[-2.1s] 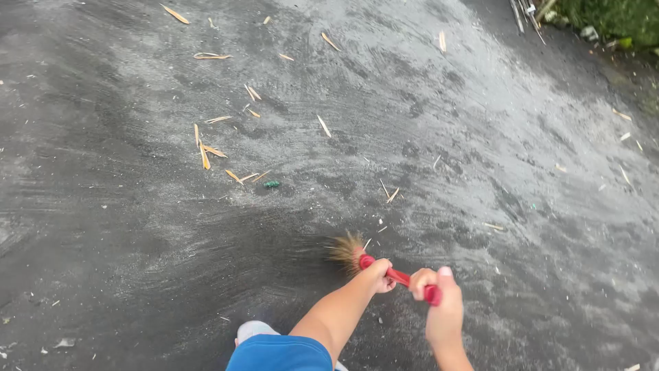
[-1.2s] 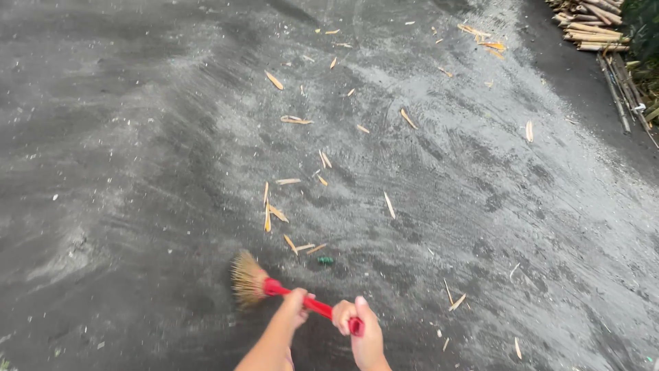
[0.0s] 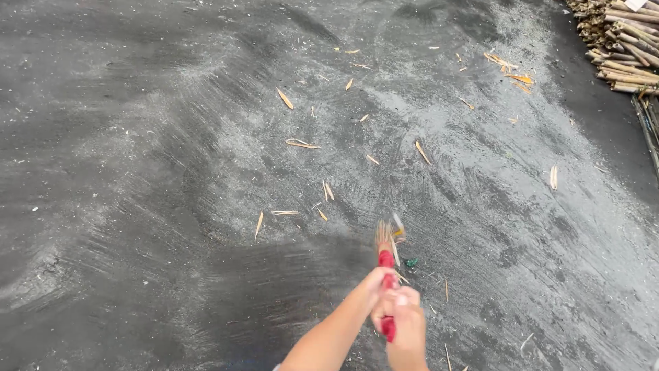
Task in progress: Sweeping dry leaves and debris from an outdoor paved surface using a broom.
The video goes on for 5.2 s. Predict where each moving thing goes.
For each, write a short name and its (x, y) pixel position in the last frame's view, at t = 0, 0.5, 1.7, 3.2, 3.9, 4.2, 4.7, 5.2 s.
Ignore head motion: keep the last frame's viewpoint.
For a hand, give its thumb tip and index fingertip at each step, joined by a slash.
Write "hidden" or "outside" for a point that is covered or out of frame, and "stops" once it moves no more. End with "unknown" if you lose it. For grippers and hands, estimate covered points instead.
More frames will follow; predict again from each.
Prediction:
red-handled straw broom: (387, 270) (281, 228) (410, 133) (349, 44) (385, 16) (336, 13) (360, 13) outside
left hand: (396, 271)/(394, 273) (294, 237)/(289, 239) (409, 155)/(408, 159) (360, 69)/(356, 73) (389, 46)/(388, 49) (340, 43)/(337, 46) (367, 47)/(367, 48) (342, 24)/(342, 27)
right hand: (401, 298)/(383, 327) (360, 219)/(348, 245) (412, 120)/(399, 131) (392, 17)/(384, 29) outside outside outside outside

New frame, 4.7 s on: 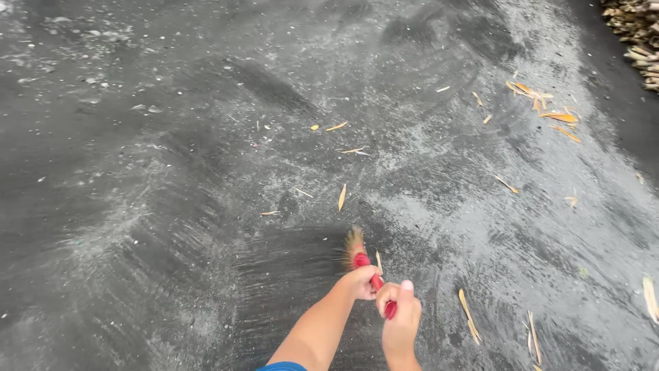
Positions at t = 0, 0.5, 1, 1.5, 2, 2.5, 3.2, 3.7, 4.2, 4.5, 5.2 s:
red-handled straw broom: (366, 266) (310, 214) (405, 179) (343, 130) (367, 106) (338, 66) (401, 41) (292, 42) (388, 24) (378, 16) (493, 57)
left hand: (382, 275)/(381, 277) (324, 224)/(324, 227) (413, 198)/(410, 200) (355, 152)/(353, 156) (382, 142)/(379, 143) (348, 95)/(344, 98) (416, 70)/(414, 74) (303, 68)/(302, 73) (394, 54)/(392, 56) (387, 48)/(385, 50) (496, 92)/(494, 93)
right hand: (415, 287)/(389, 315) (395, 221)/(374, 245) (440, 164)/(420, 185) (415, 112)/(399, 131) (406, 75)/(386, 88) (386, 41)/(374, 53) outside/(426, 12) (337, 2)/(334, 12) outside/(375, 5) outside (506, 25)/(489, 33)

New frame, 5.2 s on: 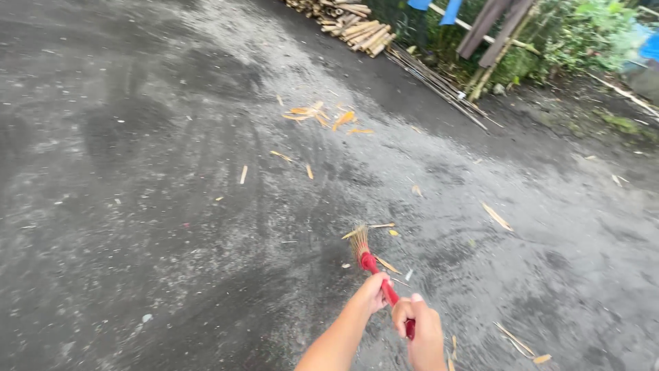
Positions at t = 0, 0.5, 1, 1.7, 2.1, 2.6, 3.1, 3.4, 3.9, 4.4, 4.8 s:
red-handled straw broom: (374, 271) (323, 293) (414, 252) (414, 246) (294, 219) (278, 222) (370, 175) (306, 153) (318, 141) (279, 101) (317, 111)
left hand: (389, 276)/(388, 279) (346, 297)/(343, 300) (417, 274)/(417, 279) (410, 268)/(407, 270) (304, 241)/(303, 245) (298, 236)/(299, 239) (373, 199)/(371, 202) (315, 176)/(312, 179) (332, 168)/(330, 169) (292, 128)/(285, 130) (333, 141)/(332, 142)
right hand: (421, 297)/(409, 332) (431, 289)/(424, 318) (475, 262)/(455, 291) (406, 255)/(391, 279) (355, 214)/(342, 240) (352, 196)/(344, 214) (360, 163)/(358, 183) (362, 130)/(360, 149) (348, 122)/(341, 134) (326, 79)/(320, 92) (355, 77)/(348, 88)

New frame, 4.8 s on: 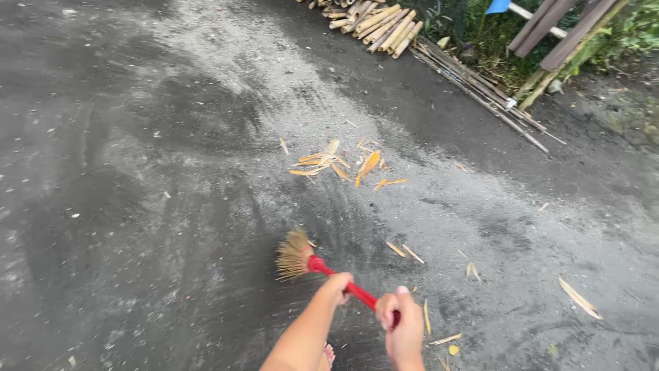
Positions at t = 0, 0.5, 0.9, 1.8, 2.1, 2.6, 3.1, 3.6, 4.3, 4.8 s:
red-handled straw broom: (327, 272) (355, 205) (369, 185) (343, 116) (397, 99) (338, 76) (453, 90) (428, 61) (466, 79) (451, 96)
left hand: (353, 277)/(352, 278) (367, 221)/(360, 221) (384, 210)/(378, 207) (355, 145)/(354, 149) (400, 130)/(399, 133) (343, 105)/(337, 108) (455, 126)/(454, 127) (424, 98)/(421, 99) (462, 121)/(459, 122) (454, 142)/(451, 146)
right hand: (405, 287)/(394, 321) (442, 219)/(432, 248) (440, 183)/(430, 200) (395, 92)/(384, 105) (408, 75)/(397, 89) (396, 55)/(390, 68) (485, 53)/(473, 63) (479, 31)/(467, 42) (481, 39)/(464, 45) (518, 57)/(501, 58)

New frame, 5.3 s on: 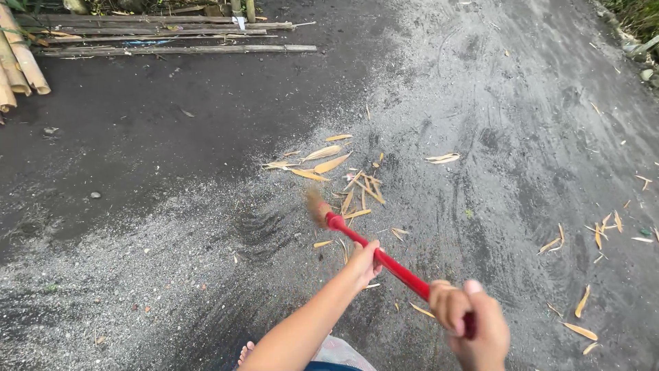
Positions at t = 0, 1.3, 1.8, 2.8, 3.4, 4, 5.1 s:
red-handled straw broom: (360, 240) (406, 285) (416, 209) (516, 269) (556, 288) (622, 286) outside
left hand: (376, 241)/(371, 242) (439, 215)/(414, 227) (421, 233)/(395, 229) (562, 313)/(528, 311) (635, 244)/(607, 251) outside outside
right hand: (476, 282)/(465, 325) (401, 297)/(397, 292) (403, 219)/(399, 211) (477, 273)/(475, 267) (521, 292)/(517, 288) (575, 302)/(573, 298) (635, 348)/(631, 344)

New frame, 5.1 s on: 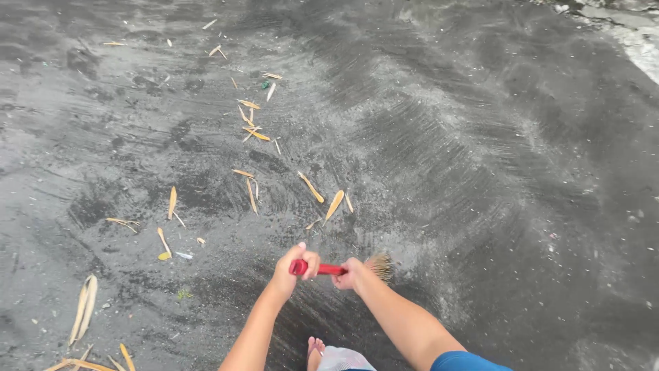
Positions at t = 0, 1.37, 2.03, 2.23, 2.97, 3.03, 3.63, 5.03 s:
red-handled straw broom: (340, 270) (178, 96) (198, 75) (184, 65) (174, 48) (166, 34) (193, 29) outside
left hand: (300, 242)/(302, 275) (186, 66)/(188, 95) (184, 40)/(193, 65) unknown
right hand: (340, 265)/(336, 267) (193, 121)/(188, 125) (210, 107)/(207, 107) (195, 68)/(189, 70) (185, 81)/(185, 82) (181, 69)/(180, 72) (204, 62)/(202, 62) (227, 3)/(225, 5)

